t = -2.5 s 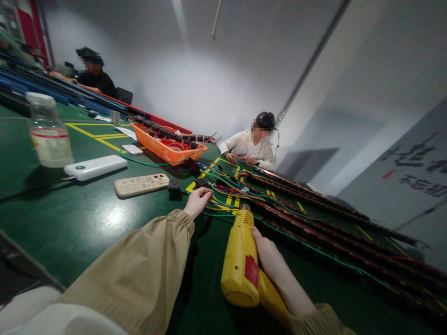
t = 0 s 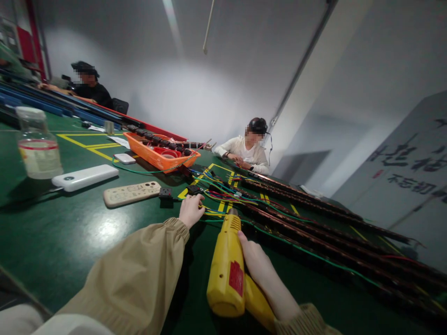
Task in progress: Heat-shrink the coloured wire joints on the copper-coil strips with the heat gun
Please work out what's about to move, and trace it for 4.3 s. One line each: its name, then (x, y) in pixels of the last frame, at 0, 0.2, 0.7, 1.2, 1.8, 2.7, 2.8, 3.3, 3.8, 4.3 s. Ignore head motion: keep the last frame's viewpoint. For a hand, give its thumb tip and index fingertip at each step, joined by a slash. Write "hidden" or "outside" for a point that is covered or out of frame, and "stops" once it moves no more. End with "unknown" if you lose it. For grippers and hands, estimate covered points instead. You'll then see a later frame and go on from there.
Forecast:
yellow heat gun: (220, 265) (225, 267) (203, 259) (196, 255) (202, 256) (230, 261) (224, 260) (196, 253) (194, 252) (225, 262)
left hand: (204, 207)/(205, 203) (203, 209)/(204, 208) (207, 198)/(206, 193) (204, 196)/(207, 196) (203, 199)/(205, 198) (204, 199)/(205, 198) (205, 199)/(205, 199) (205, 198)/(204, 196) (203, 195)/(205, 196) (203, 195)/(205, 195)

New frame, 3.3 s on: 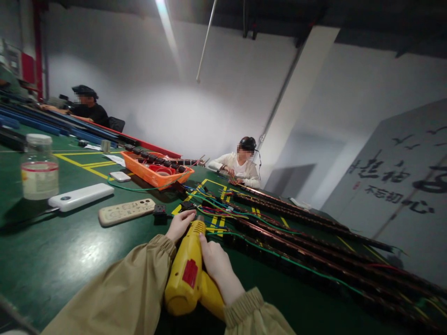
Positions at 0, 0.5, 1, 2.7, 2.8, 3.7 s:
yellow heat gun: (189, 269) (186, 268) (217, 277) (184, 266) (187, 267) (212, 277)
right hand: (201, 232)/(200, 254) (200, 232)/(198, 255) (228, 242)/(224, 267) (199, 231)/(198, 252) (202, 232)/(200, 254) (223, 240)/(221, 265)

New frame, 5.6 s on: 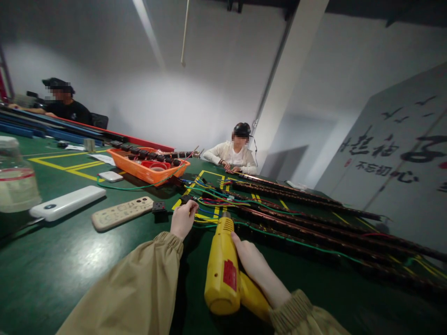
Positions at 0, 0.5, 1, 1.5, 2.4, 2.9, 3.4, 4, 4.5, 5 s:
yellow heat gun: (225, 267) (208, 267) (200, 264) (226, 278) (240, 304) (240, 304) (240, 304) (240, 304) (236, 303) (225, 299)
black connector block with short wires: (161, 212) (161, 212) (161, 212) (161, 212) (161, 212) (161, 212) (162, 212) (163, 212) (162, 217) (191, 230)
right hand: (232, 232)/(231, 254) (215, 228)/(216, 252) (209, 226)/(209, 250) (232, 237)/(230, 261) unknown

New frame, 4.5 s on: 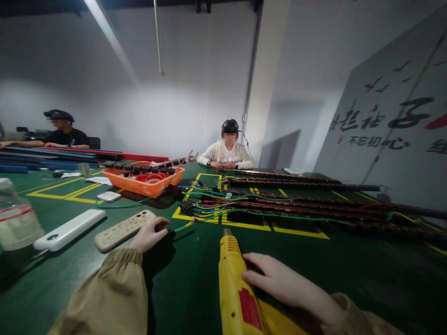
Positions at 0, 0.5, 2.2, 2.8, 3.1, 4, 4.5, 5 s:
yellow heat gun: (240, 296) (228, 294) (231, 280) (233, 272) (239, 269) (236, 274) (233, 276) (239, 268)
black connector block with short wires: (161, 227) (191, 235) (191, 226) (189, 225) (188, 227) (189, 228) hidden hidden
left hand: (166, 230)/(169, 224) (203, 233)/(205, 227) (195, 221)/(196, 221) (193, 221)/(193, 223) (192, 222)/(192, 224) (189, 221)/(194, 220) (190, 222)/(190, 225) (187, 221)/(187, 223)
right hand: (243, 268)/(238, 257) (232, 299)/(223, 262) (247, 309)/(228, 262) (247, 279)/(242, 265) (251, 274)/(254, 267) (252, 285)/(247, 271) (261, 332)/(235, 261) (261, 311)/(243, 257)

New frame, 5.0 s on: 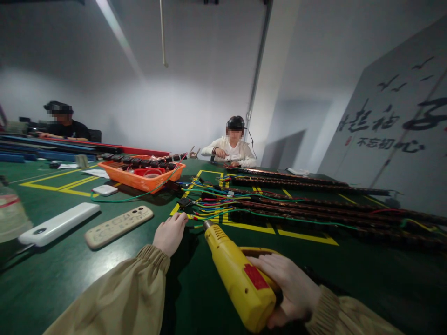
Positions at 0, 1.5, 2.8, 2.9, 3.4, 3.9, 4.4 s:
yellow heat gun: (241, 275) (230, 289) (236, 276) (237, 271) (237, 264) (230, 284) (238, 276)
left hand: (186, 220)/(186, 222) (188, 217)/(188, 223) (194, 230)/(197, 225) (195, 232)/(197, 224) (195, 236)/(196, 225) (194, 237)/(199, 225) (196, 238)/(194, 230)
right hand: (266, 329)/(245, 262) outside/(242, 289) (257, 331)/(248, 276) (256, 324)/(248, 269) (255, 303)/(251, 261) (263, 324)/(246, 271) (269, 299)/(259, 271)

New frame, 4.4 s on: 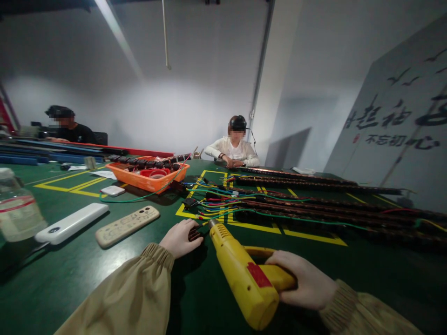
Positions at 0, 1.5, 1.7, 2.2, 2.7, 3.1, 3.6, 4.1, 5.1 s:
yellow heat gun: (244, 275) (236, 287) (251, 285) (256, 284) (230, 280) (230, 281) (254, 277) (240, 280) (250, 268)
left hand: (201, 238)/(200, 230) (191, 234)/(195, 229) (192, 235)/(196, 229) (197, 234)/(196, 226) (196, 235)/(200, 224) (195, 235)/(199, 224) (199, 235)/(199, 226) (200, 235)/(203, 226) (204, 238)/(201, 229)
right hand: (276, 299)/(265, 271) (300, 308)/(282, 278) (317, 311)/(295, 282) (324, 310)/(300, 283) (289, 298)/(270, 265) (276, 313)/(260, 270) (289, 303)/(282, 276) (276, 309)/(266, 279) (281, 287)/(274, 263)

